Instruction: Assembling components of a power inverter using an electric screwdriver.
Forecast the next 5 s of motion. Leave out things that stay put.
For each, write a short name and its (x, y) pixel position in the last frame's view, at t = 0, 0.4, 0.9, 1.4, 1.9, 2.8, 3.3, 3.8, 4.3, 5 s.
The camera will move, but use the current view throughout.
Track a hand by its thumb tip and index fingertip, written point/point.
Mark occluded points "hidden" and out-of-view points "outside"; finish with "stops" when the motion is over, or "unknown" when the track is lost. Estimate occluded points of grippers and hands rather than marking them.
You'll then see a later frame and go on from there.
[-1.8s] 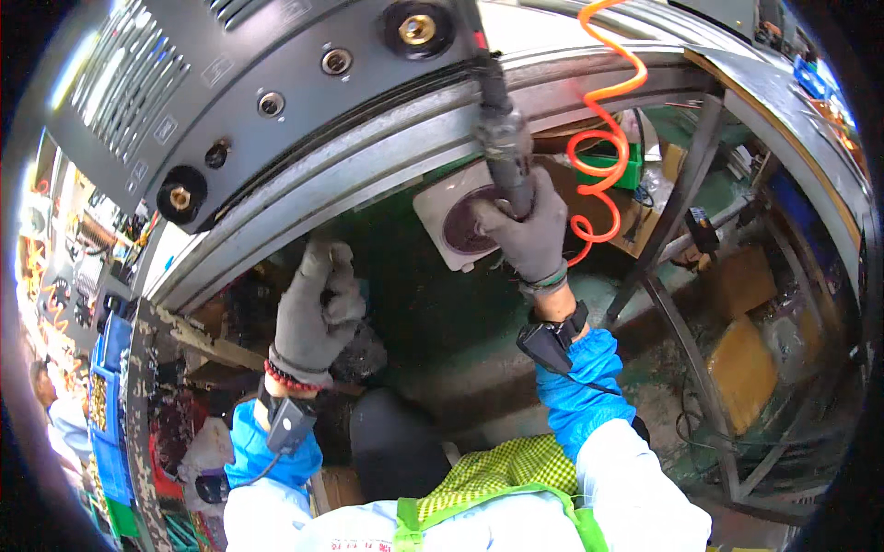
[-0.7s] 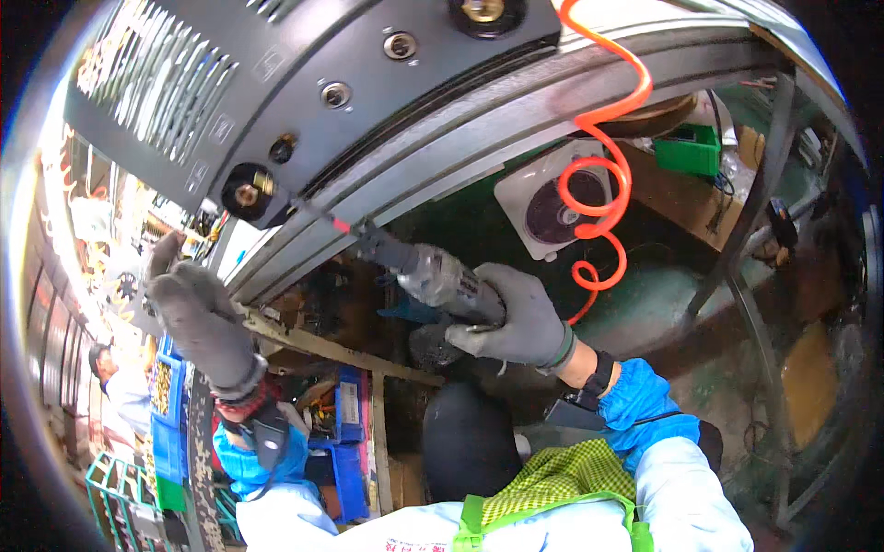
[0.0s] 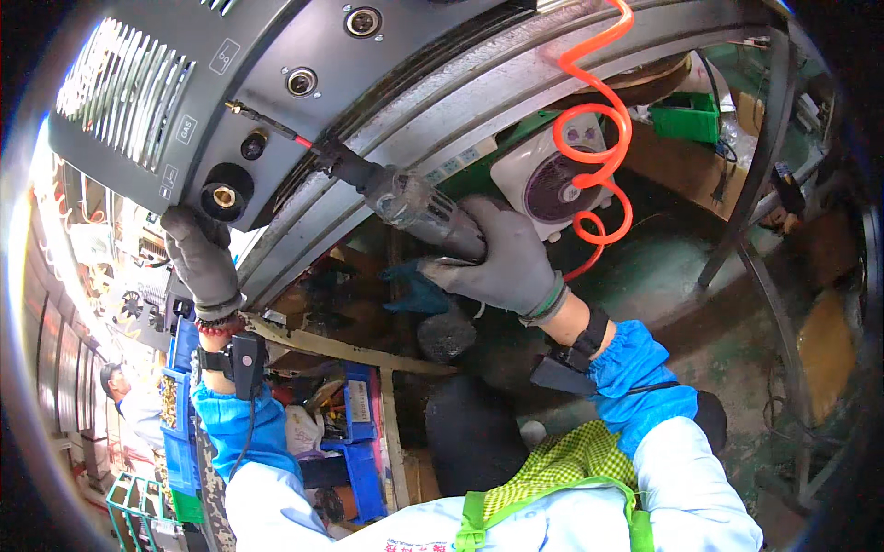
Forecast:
gray power screwdriver with orange coiled hose: (417, 210) (398, 217) (400, 205) (417, 197) (443, 237) (408, 304) (349, 268) (340, 268) (334, 264) (334, 263)
left hand: (191, 217)/(196, 217) (172, 214)/(203, 217) (176, 215)/(212, 206) (349, 306)/(359, 299) (284, 274)/(308, 269) (246, 256)/(274, 244) (139, 194)/(170, 153) (157, 176)/(168, 140) (142, 178)/(183, 136) (145, 178)/(188, 133)
right hand: (427, 270)/(451, 218) (401, 279)/(422, 226) (389, 254)/(409, 213) (404, 248)/(424, 206) (431, 287)/(455, 243) (431, 358)/(441, 310) (360, 321)/(376, 286) (349, 326)/(371, 279) (332, 307)/(346, 266) (331, 311)/(354, 281)

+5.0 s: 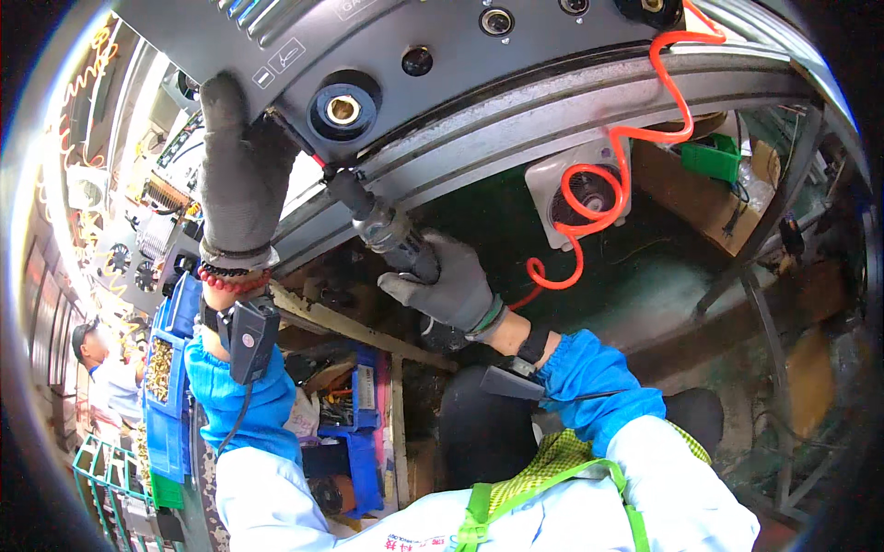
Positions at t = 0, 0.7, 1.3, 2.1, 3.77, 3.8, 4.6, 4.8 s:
gray power screwdriver with orange coiled hose: (389, 235) (580, 334) hidden hidden hidden hidden hidden hidden
left hand: (208, 83)/(268, 51) (285, 196)/(284, 176) unknown
right hand: (383, 285)/(405, 257) (653, 381)/(654, 324) unknown

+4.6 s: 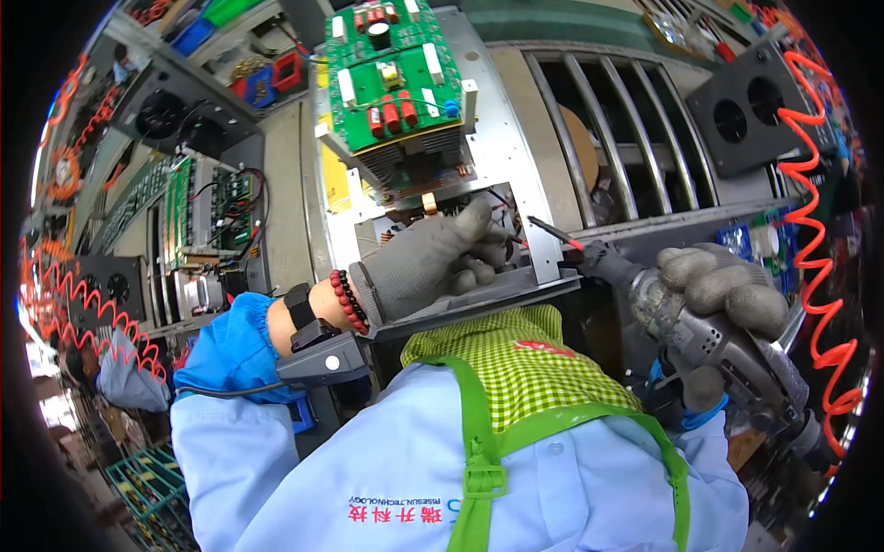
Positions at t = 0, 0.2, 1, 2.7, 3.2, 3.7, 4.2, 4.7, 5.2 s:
gray power screwdriver with orange coiled hose: (704, 338) (691, 324) (669, 280) (645, 264) (345, 384) (301, 354) (340, 340) (379, 310) (328, 303)
left hand: (483, 205)/(500, 241) (518, 246)/(507, 266) (562, 226)/(543, 276) (326, 269)/(347, 256) (291, 268)/(315, 275) (277, 262)/(298, 259) (374, 341)/(321, 265) (345, 305)/(315, 269) (362, 213)/(355, 205)
right hand: (679, 417)/(733, 307) (663, 351)/(692, 265) (648, 278)/(663, 232) (656, 288)/(658, 185) (418, 469)/(285, 327) (329, 430)/(271, 276) (335, 377)/(342, 263) (368, 347)/(390, 229) (323, 354)/(298, 236)

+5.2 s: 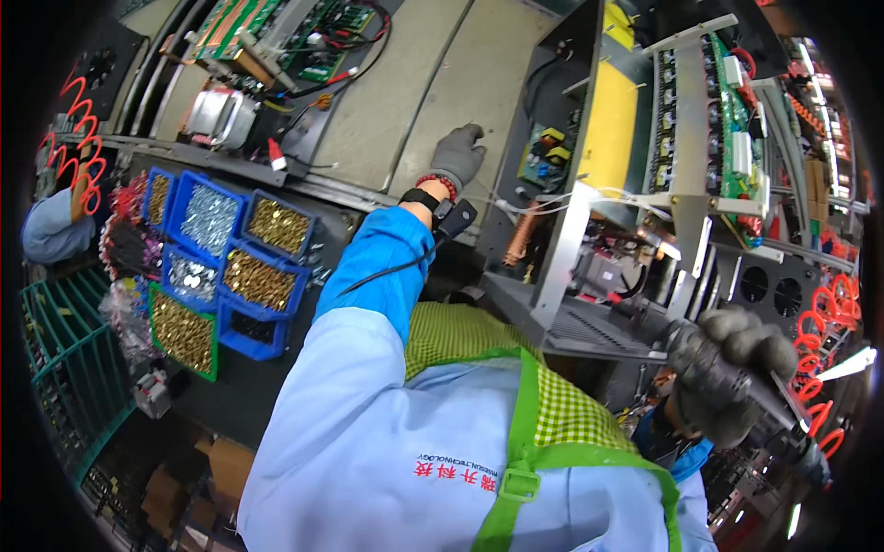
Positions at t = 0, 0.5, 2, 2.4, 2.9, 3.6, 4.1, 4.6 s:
gray power screwdriver with orange coiled hose: (718, 375) (721, 395) (723, 400) (698, 385) (698, 381) (691, 386) (707, 377) (710, 414)
left hand: (484, 148)/(479, 134) (490, 136)/(483, 125) (536, 304)/(504, 176) (516, 324)/(563, 252) (510, 324)/(566, 256) (530, 331)/(570, 252) (529, 327)/(574, 252) (493, 308)/(538, 238)
right hand: (735, 430)/(776, 342) (724, 445)/(781, 360) (730, 465)/(783, 381) (704, 408)/(725, 340) (681, 398)/(708, 332) (605, 372)/(627, 336) (625, 339)/(674, 286) (697, 405)/(712, 399)

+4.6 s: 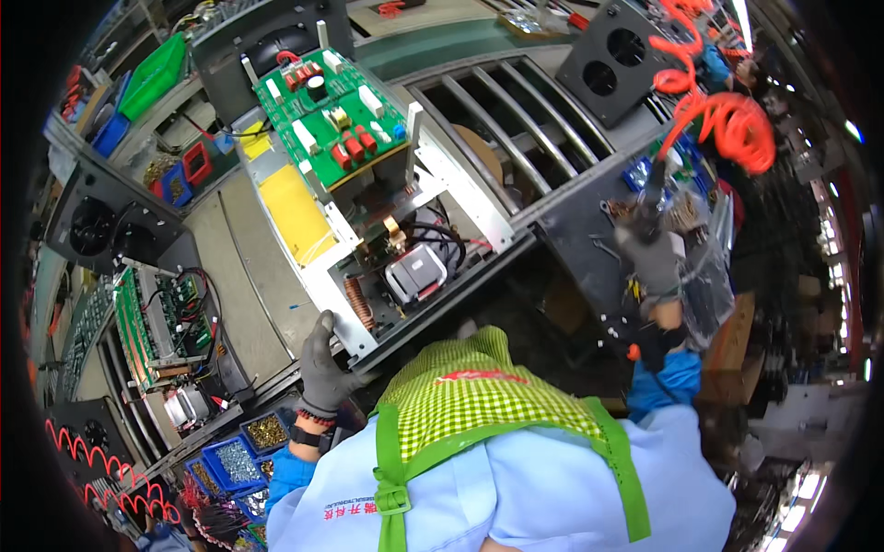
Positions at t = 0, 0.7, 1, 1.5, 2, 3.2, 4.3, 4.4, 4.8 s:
gray power screwdriver with orange coiled hose: (646, 221) (596, 257) (611, 246) (611, 246) (611, 246) (611, 246) hidden hidden hidden
power inverter chassis with green circuit board: (352, 186) (352, 186) (344, 175) (350, 161) (358, 137) (364, 119) (426, 84) stops
beige conveyor pallet board: (373, 221) (373, 221) (373, 221) (373, 221) (381, 225) (408, 251) (448, 204) (454, 199) (425, 164)
left hand: (373, 369)/(326, 319) (334, 357)/(289, 337) (311, 341)/(332, 331) (424, 285)/(435, 286) (176, 130)/(165, 129) (232, 192)/(190, 185) (198, 183)/(240, 156) (197, 208)/(229, 178) (194, 284)/(200, 273)
right hand: (619, 234)/(629, 211) (599, 267)/(608, 249) (528, 265)/(519, 227) (526, 133)/(517, 146) (495, 247)/(525, 198) (453, 238)/(466, 220) (447, 237)/(468, 194) (454, 234)/(475, 191) (427, 244)/(437, 224)

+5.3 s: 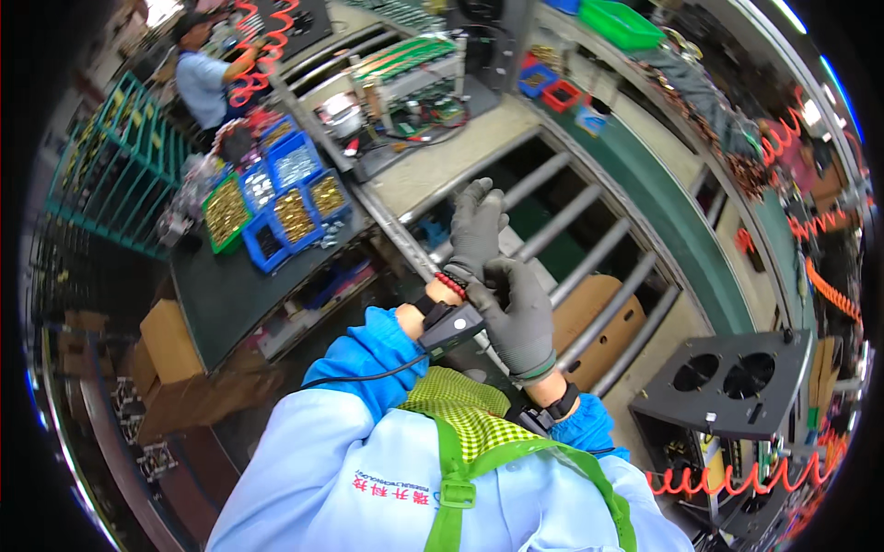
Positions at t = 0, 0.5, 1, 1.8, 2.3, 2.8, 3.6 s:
gray work glove: hidden hidden hidden (356, 321) (386, 294) (370, 266) hidden
light gray work glove with green cuff: hidden hidden hidden hidden (343, 313) (322, 311) (356, 286)
left hand: (494, 192)/(486, 182) (284, 219)/(288, 213) (308, 276)/(317, 266) (378, 317)/(384, 306) (339, 288)/(372, 295) (306, 298)/(328, 286) (352, 271)/(358, 268)
right hand: (473, 286)/(489, 271) (278, 330)/(265, 317) (288, 334)/(289, 324) (363, 330)/(360, 333) (415, 276)/(416, 274) (387, 269)/(390, 258) (368, 277)/(374, 260)

